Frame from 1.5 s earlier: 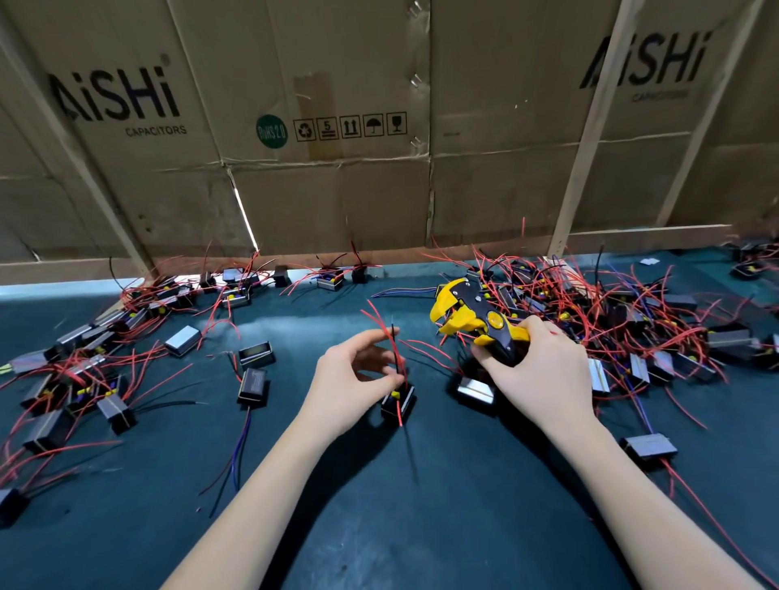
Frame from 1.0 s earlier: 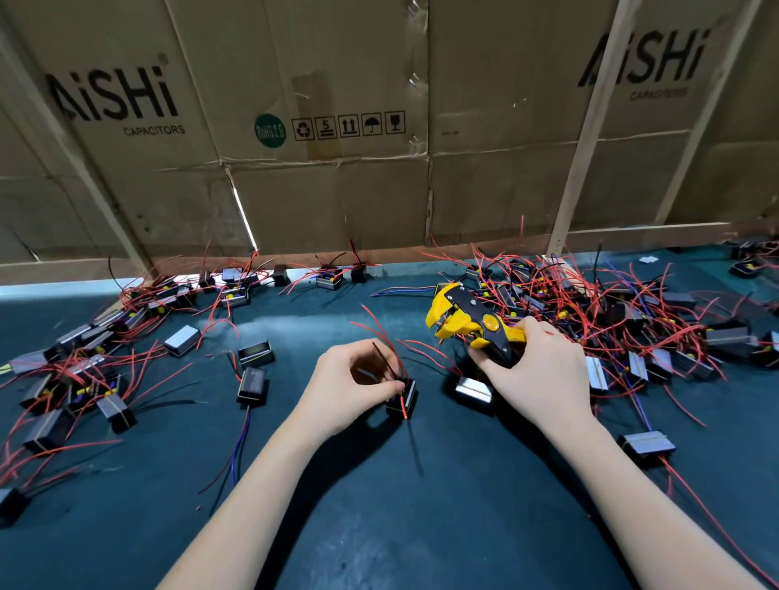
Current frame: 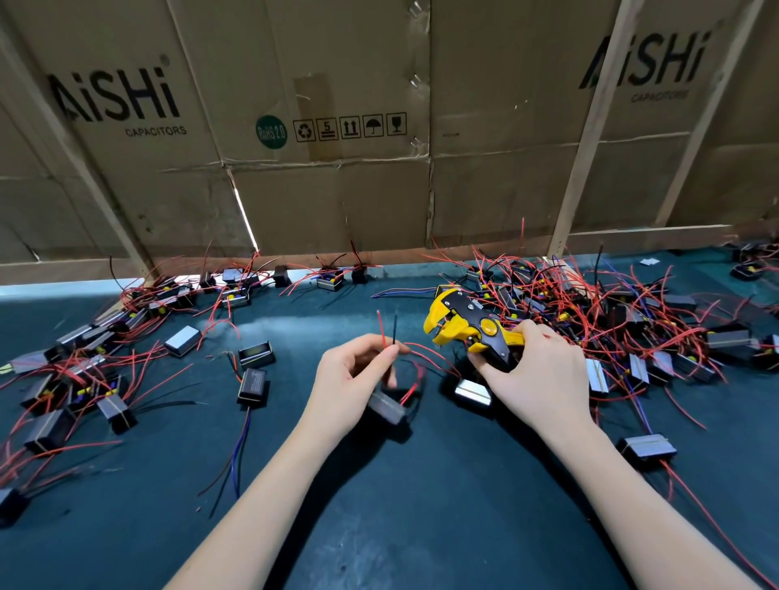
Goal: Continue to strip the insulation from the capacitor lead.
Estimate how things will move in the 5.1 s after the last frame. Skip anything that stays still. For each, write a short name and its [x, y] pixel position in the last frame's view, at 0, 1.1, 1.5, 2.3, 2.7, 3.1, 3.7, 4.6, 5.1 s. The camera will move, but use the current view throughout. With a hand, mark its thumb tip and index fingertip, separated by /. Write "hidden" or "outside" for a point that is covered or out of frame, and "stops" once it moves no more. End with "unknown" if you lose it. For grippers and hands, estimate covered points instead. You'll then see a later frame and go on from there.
yellow and black wire stripper: [471, 325] [462, 331] [460, 332] [469, 331] [462, 338] [462, 334] [548, 286] [450, 350] [495, 317]
black capacitor with red leads: [387, 408] [368, 425] [370, 428] hidden hidden hidden [413, 386] [428, 352] [428, 352]
black capacitor with blue and red leads: [253, 387] [253, 387] [253, 387] [253, 387] [253, 387] [253, 387] [253, 387] [345, 372] [362, 395]
left hand: [394, 348]/[406, 353] [397, 361]/[406, 382] [398, 365]/[407, 388] [408, 372]/[388, 406] [407, 377]/[381, 407] [408, 375]/[387, 409] [389, 361]/[403, 350] [362, 389]/[355, 364] [394, 376]/[366, 380]
right hand: [471, 352]/[514, 350] [464, 360]/[515, 350] [462, 359]/[509, 353] [470, 356]/[514, 346] [469, 365]/[508, 355] [476, 365]/[515, 364] [526, 301]/[531, 316] [439, 367]/[441, 413] [455, 356]/[461, 362]

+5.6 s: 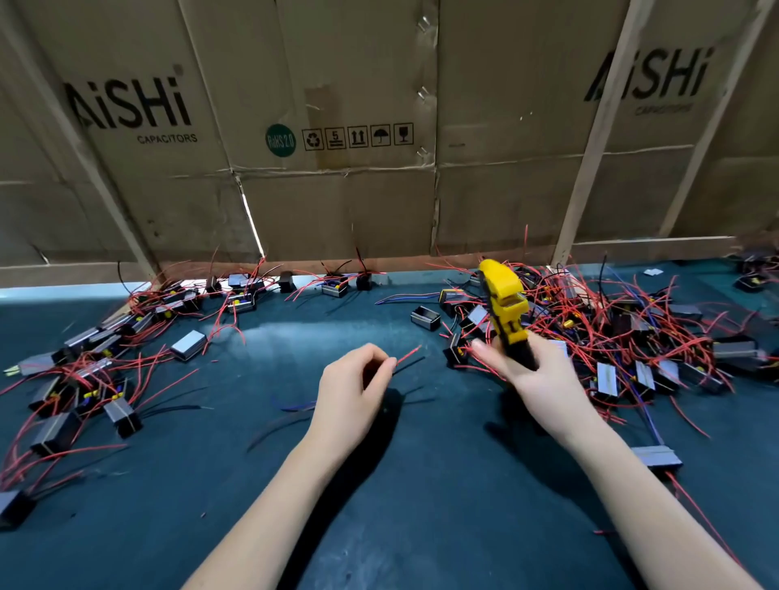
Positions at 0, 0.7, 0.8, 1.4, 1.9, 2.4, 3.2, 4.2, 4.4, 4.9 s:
yellow and black wire stripper: [508, 310] [481, 342] [474, 343] [472, 352] [478, 344] [485, 346] [469, 352] stops
black capacitor with blue and red leads: hidden hidden hidden hidden hidden [374, 418] [386, 429] stops
left hand: [392, 360]/[386, 377] [424, 374]/[416, 393] [421, 373]/[413, 392] [421, 378]/[414, 397] [419, 372]/[409, 398] [408, 356]/[402, 388] [416, 367]/[414, 389] stops
right hand: [469, 343]/[493, 364] [504, 379]/[545, 354] [500, 383]/[539, 356] [487, 376]/[526, 374] [490, 377]/[530, 361] [496, 373]/[538, 362] [478, 377]/[515, 365] [479, 381]/[517, 361] [479, 380]/[516, 366] [473, 375]/[518, 386]

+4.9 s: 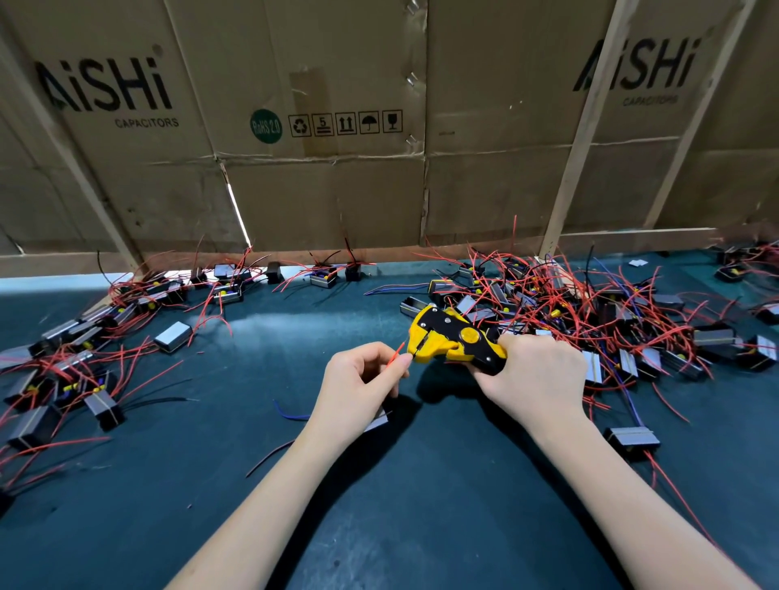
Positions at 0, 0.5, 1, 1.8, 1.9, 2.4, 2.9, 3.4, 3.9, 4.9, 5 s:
yellow and black wire stripper: [455, 338] [480, 322] [545, 289] [442, 349] [461, 335] [498, 315] [465, 329] [454, 342] [454, 346] [487, 318] [484, 321]
black capacitor with blue and red leads: [376, 420] [389, 391] [461, 366] hidden hidden hidden hidden hidden hidden hidden hidden
black capacitor with red leads: [105, 409] [105, 409] [105, 409] [262, 361] [323, 373] [368, 390] [368, 398] [374, 403] [376, 407] [360, 390] [359, 389]
left hand: [407, 356]/[404, 381] [403, 385]/[396, 383] [368, 353]/[368, 306] [291, 343]/[280, 337] [342, 348]/[328, 343] [386, 363]/[394, 360] [395, 366]/[401, 382] [402, 366]/[405, 388] [403, 368]/[404, 391] [398, 415]/[399, 409] [398, 412]/[398, 409]
right hand: [462, 364]/[506, 374] [475, 344]/[518, 361] [524, 299]/[552, 327] [426, 362]/[419, 417] [445, 350]/[432, 398] [463, 346]/[454, 364] [460, 356]/[495, 364] [472, 374]/[507, 354] [466, 376]/[499, 374] [478, 342]/[517, 347] [476, 346]/[515, 349]

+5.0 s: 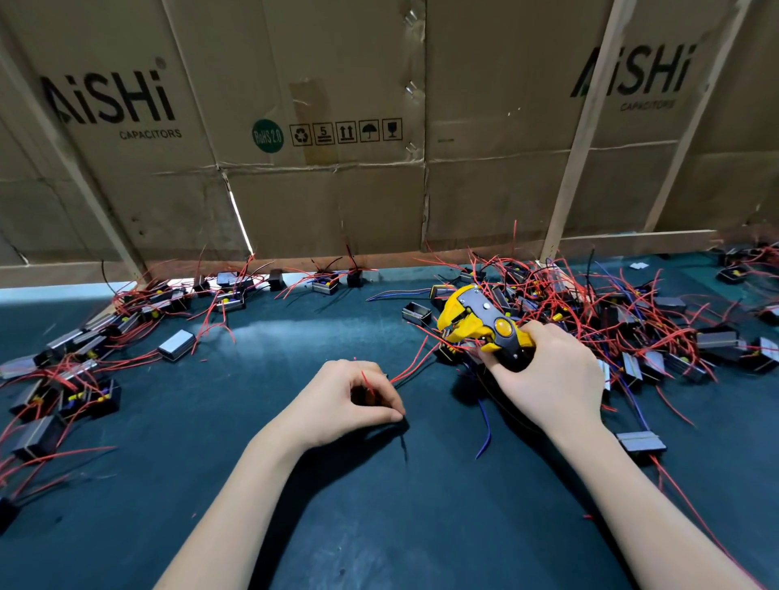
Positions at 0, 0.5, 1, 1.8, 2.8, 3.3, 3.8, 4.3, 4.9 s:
yellow and black wire stripper: [486, 326] [468, 341] [469, 341] [455, 351] [447, 351] [418, 342] [464, 320] [457, 326] [443, 333]
black capacitor with red leads: [363, 397] [373, 403] [384, 415] hidden hidden [377, 401] [405, 388] [399, 410] [375, 407]
left hand: [401, 418]/[401, 416] [396, 424]/[405, 423] [413, 413]/[407, 410] [402, 375]/[399, 386] [405, 357]/[402, 382] [379, 337]/[397, 361] [377, 350]/[396, 357] [392, 355]/[392, 352] [390, 362]/[387, 375]
right hand: [478, 352]/[518, 354] [472, 367]/[508, 354] [472, 366]/[510, 358] [463, 379]/[501, 363] [464, 384]/[497, 361] [452, 388]/[471, 334] [474, 353]/[518, 339] [470, 356]/[513, 340] [465, 365]/[507, 339]

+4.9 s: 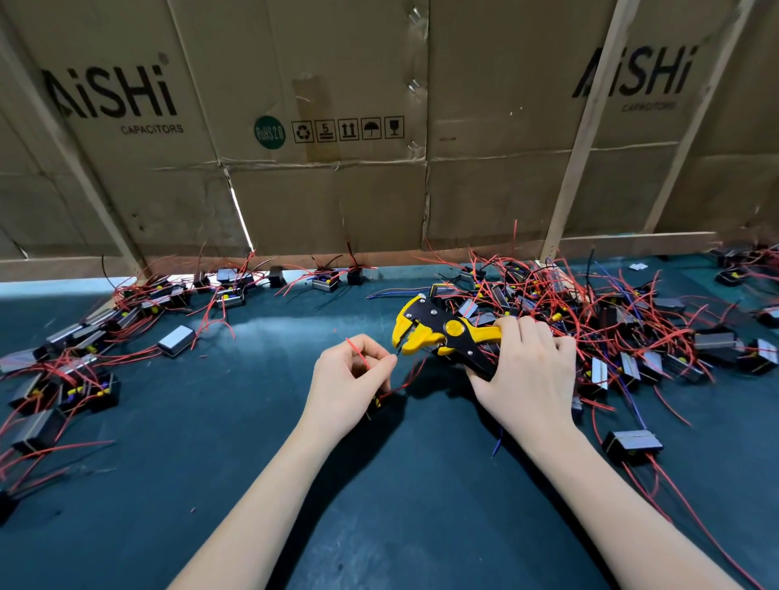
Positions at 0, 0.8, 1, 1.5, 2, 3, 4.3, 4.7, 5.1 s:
yellow and black wire stripper: [443, 331] [443, 338] [445, 335] [480, 311] [486, 299] [445, 321] [530, 278] [510, 287] [513, 289]
black capacitor with red leads: [375, 404] [375, 405] [375, 405] [432, 382] [452, 347] stops
black capacitor with yellow parts and red leads: [74, 395] [74, 395] [74, 395] [74, 395] [70, 401] [372, 386] [284, 367] [276, 361] [213, 305]
black capacitor with red leads: [103, 391] [103, 391] [103, 391] [103, 391] [196, 382] [351, 369] [288, 350] [281, 353] [263, 381]
left hand: [390, 359]/[387, 372] [391, 363]/[387, 374] [397, 363]/[392, 373] [415, 382]/[410, 355] [168, 383]/[113, 380] [365, 377]/[372, 330] [267, 338]/[254, 316] [282, 361]/[284, 347] [228, 304]/[189, 291]
right hand: [465, 363]/[507, 338] [469, 376]/[509, 371] [469, 368]/[505, 357] [487, 333]/[533, 320] [479, 329]/[499, 313] [439, 343]/[419, 381] [513, 305]/[473, 336] [497, 318]/[465, 350] [501, 321]/[467, 352]

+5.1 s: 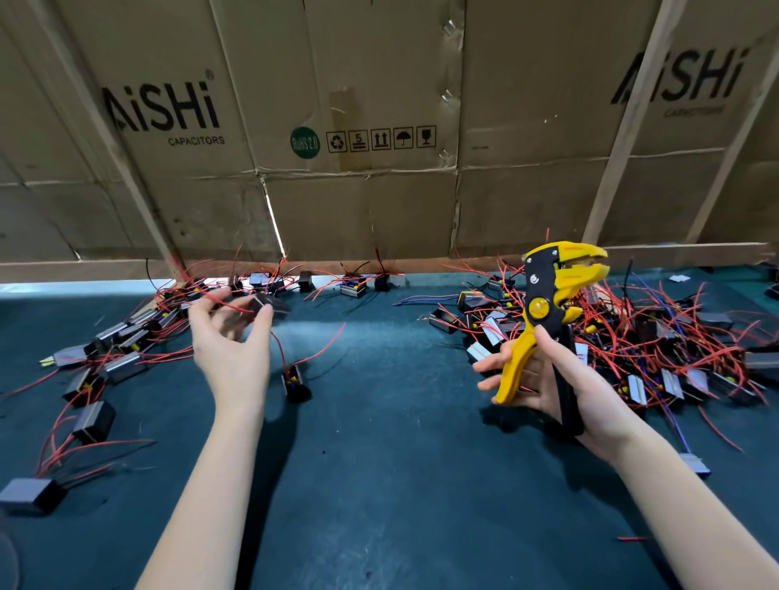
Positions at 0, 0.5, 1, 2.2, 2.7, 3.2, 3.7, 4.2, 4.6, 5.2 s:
yellow and black wire stripper: [548, 300] [562, 294] [575, 290] [579, 291] [574, 290] [576, 289] [571, 290] [561, 293] [492, 336] [495, 334]
black capacitor with yellow parts and red leads: [250, 309] [330, 292] [447, 417] [438, 419] [443, 424] [416, 404] [388, 287] stops
black capacitor with red leads: [295, 384] [289, 390] [289, 390] [289, 390] [289, 390] [289, 390] [289, 390] [307, 383] [385, 407] [375, 392]
left hand: [263, 308]/[227, 295] [312, 292]/[293, 267] [406, 358]/[405, 358] [408, 370]/[421, 378] [429, 414]/[450, 396] [409, 407]/[407, 394] [345, 311]/[345, 286] [327, 381]/[332, 374] [382, 376]/[386, 377] [402, 408]/[408, 398]
right hand: [534, 333]/[498, 363] [546, 326]/[507, 357] [555, 320]/[517, 351] [552, 322]/[516, 343] [551, 324]/[514, 345] [550, 321]/[517, 345] [549, 324]/[513, 349] [537, 331]/[507, 356] [484, 376]/[508, 385] [492, 366]/[512, 368]

